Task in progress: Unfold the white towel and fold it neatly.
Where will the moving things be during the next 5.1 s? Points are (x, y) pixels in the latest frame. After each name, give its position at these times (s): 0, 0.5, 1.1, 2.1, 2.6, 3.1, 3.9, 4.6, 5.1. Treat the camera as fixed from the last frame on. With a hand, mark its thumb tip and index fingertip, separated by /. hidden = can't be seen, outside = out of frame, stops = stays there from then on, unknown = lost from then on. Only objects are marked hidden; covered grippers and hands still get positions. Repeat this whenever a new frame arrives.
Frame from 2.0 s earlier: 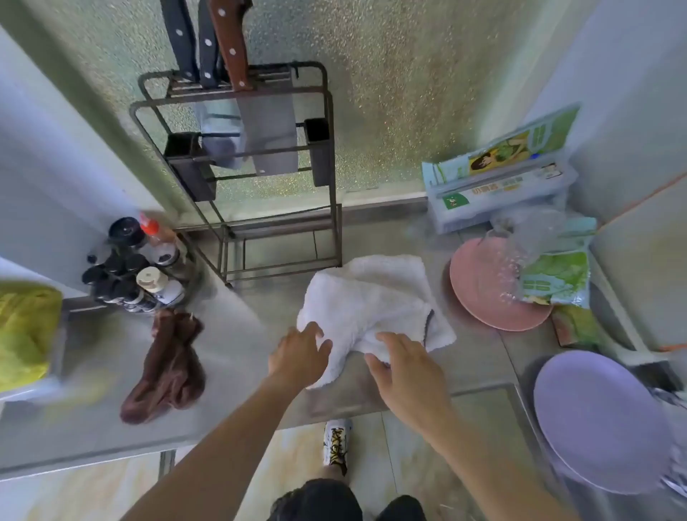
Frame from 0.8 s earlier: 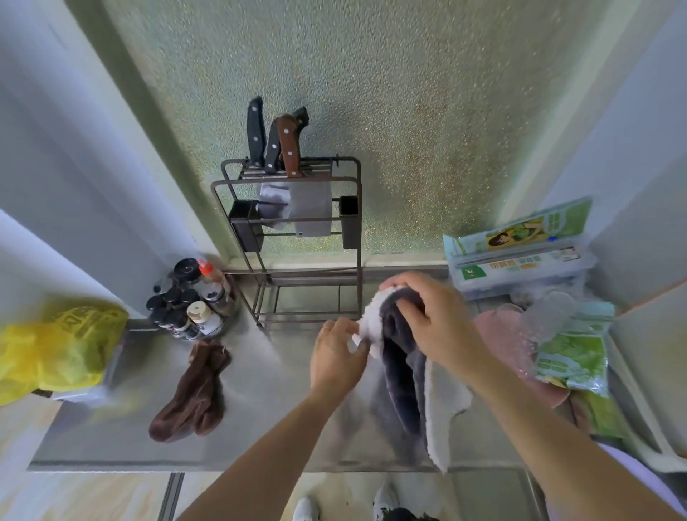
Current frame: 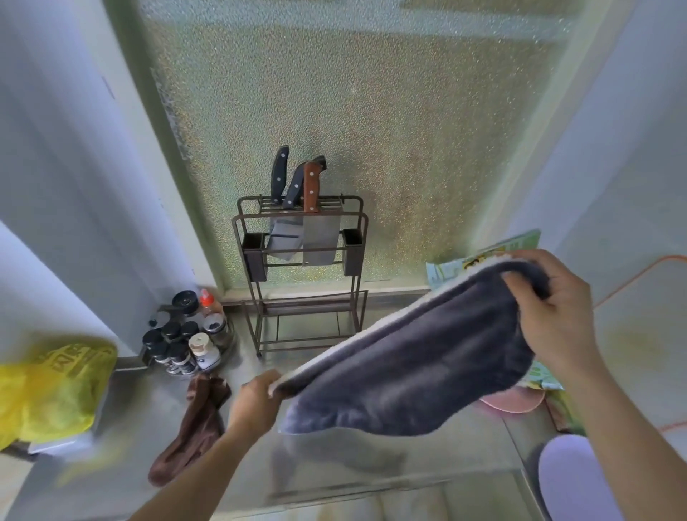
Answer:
white towel with grey underside: (419, 360) (364, 394) (337, 403) (334, 393) (333, 395) (333, 373) (344, 390) (356, 419) (335, 414)
left hand: (279, 390)/(283, 387) (214, 405)/(221, 391) (244, 358)/(242, 348) (272, 459)/(257, 455) (242, 415)/(235, 411) (239, 364)/(230, 367) (255, 408)/(246, 393) (254, 435)/(247, 447) (330, 420)/(328, 394)
right hand: (510, 273)/(500, 262) (508, 380)/(486, 367) (419, 357)/(417, 346) (416, 434)/(415, 424) (422, 404)/(430, 395) (415, 345)/(422, 350) (428, 379)/(441, 386) (445, 399)/(455, 409) (375, 389)/(386, 381)

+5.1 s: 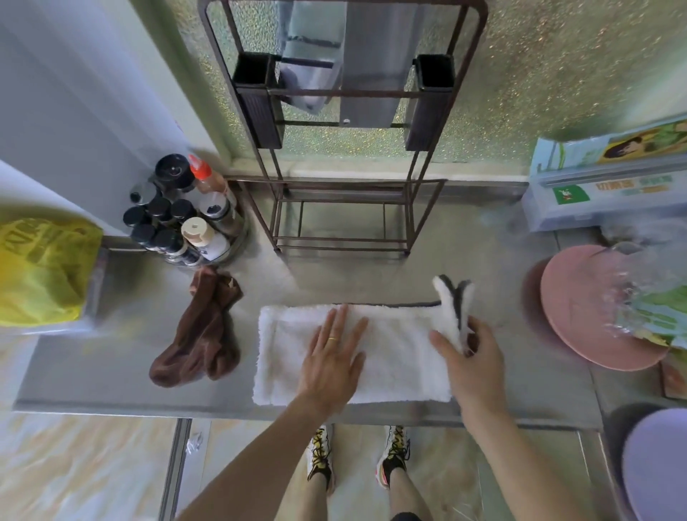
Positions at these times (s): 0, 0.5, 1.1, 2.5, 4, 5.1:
white towel with grey underside: (370, 352) (331, 357) (310, 353) (316, 354) (263, 351) (441, 324)
left hand: (361, 351)/(363, 318) (272, 340)/(261, 323) (248, 348)/(262, 305) (308, 376)/(309, 336) (256, 335)/(249, 303) (422, 322)/(413, 317)
right hand: (433, 333)/(450, 322) (253, 391)/(266, 359) (322, 353)/(337, 316) (345, 347)/(368, 335) (256, 349)/(277, 308) (478, 329)/(456, 318)

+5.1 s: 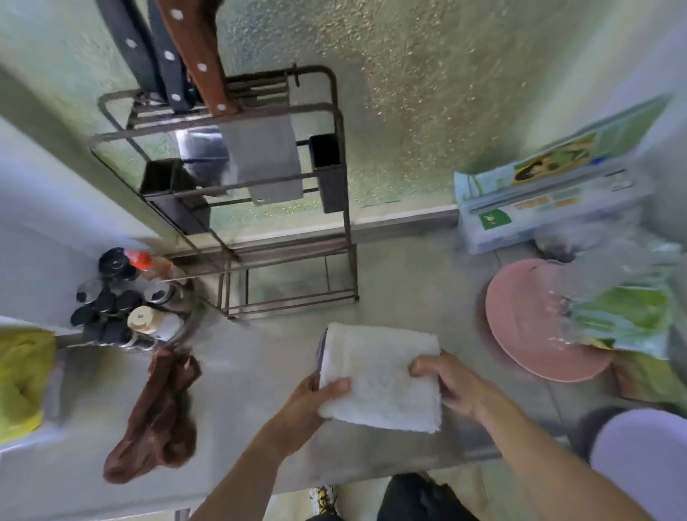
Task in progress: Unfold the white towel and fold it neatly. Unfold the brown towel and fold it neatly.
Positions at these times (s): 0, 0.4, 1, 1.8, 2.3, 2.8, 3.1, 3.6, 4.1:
white towel with grey underside: (380, 377) (415, 282) (403, 249) (401, 257) stops
brown towel: (159, 419) (159, 419) (159, 419) (159, 419) (159, 419) (169, 406) (157, 417) (209, 402) (303, 399)
left hand: (353, 385)/(355, 373) (403, 298)/(401, 291) (407, 268)/(371, 260) (394, 269)/(380, 247) (268, 365)/(270, 350) (133, 444)/(132, 430) (103, 440)/(113, 427) (84, 461)/(79, 447) (138, 446)/(97, 457)
right hand: (411, 379)/(395, 367) (435, 286)/(442, 271) (426, 250)/(436, 238) (418, 268)/(420, 240) (293, 376)/(297, 360) (152, 423)/(147, 393) (155, 418)/(124, 393) (187, 444)/(201, 410) (396, 431)/(393, 393)

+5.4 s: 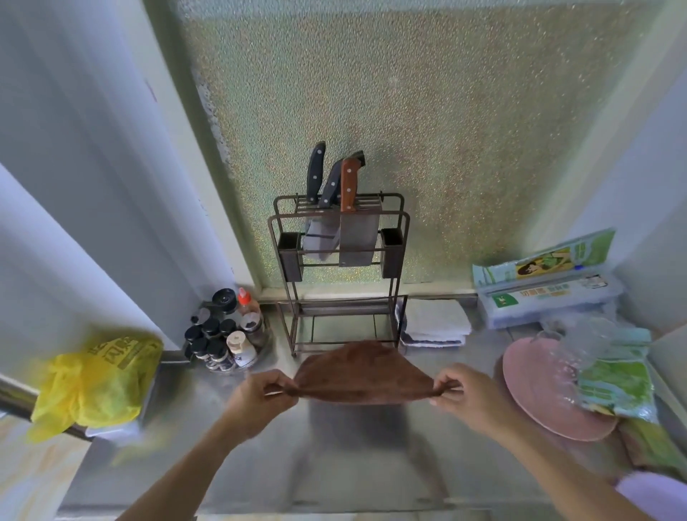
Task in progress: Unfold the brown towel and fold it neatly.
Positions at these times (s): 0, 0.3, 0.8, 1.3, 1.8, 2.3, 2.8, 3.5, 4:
brown towel: (363, 376) (356, 441) (356, 424) (356, 423) (356, 422) (329, 411) (328, 423) stops
left hand: (293, 406)/(294, 397) (293, 495)/(297, 488) (293, 412)/(295, 408) (296, 385)/(287, 386) (300, 435)/(295, 418) (295, 411)/(303, 425) (298, 416)/(291, 406) (290, 415)/(291, 394) (322, 467)/(317, 433)
right hand: (437, 407)/(439, 397) (433, 498)/(424, 476) (405, 397)/(411, 398) (403, 381)/(411, 381) (399, 428)/(408, 429) (327, 410)/(332, 405) (339, 426)/(349, 412) (337, 414)/(350, 408) (334, 440)/(339, 436)

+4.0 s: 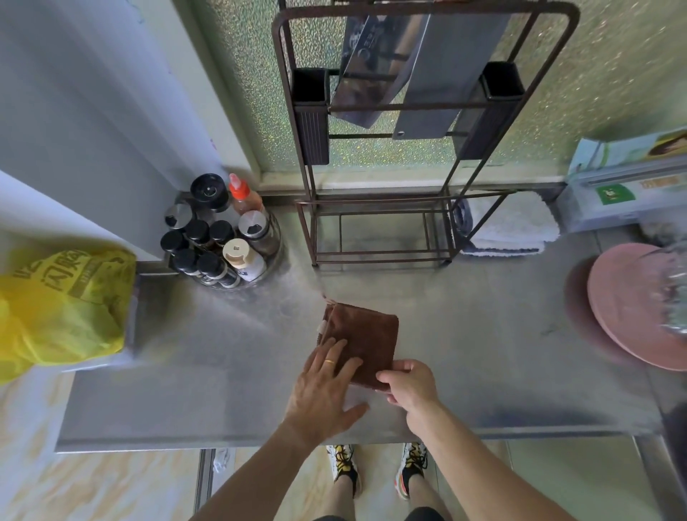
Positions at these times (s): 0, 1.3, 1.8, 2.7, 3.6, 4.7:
brown towel: (361, 342) (332, 361) (326, 363) (331, 361) (548, 195) (505, 211)
left hand: (366, 407)/(356, 365) (305, 382)/(308, 355) (323, 392)/(310, 350) (316, 372)/(309, 386) (524, 199)/(525, 183) (496, 224)/(489, 193)
right hand: (379, 376)/(385, 371) (351, 349)/(355, 330) (334, 371)/(334, 332) (356, 358)/(369, 359) (570, 205)/(573, 195) (515, 219)/(511, 199)

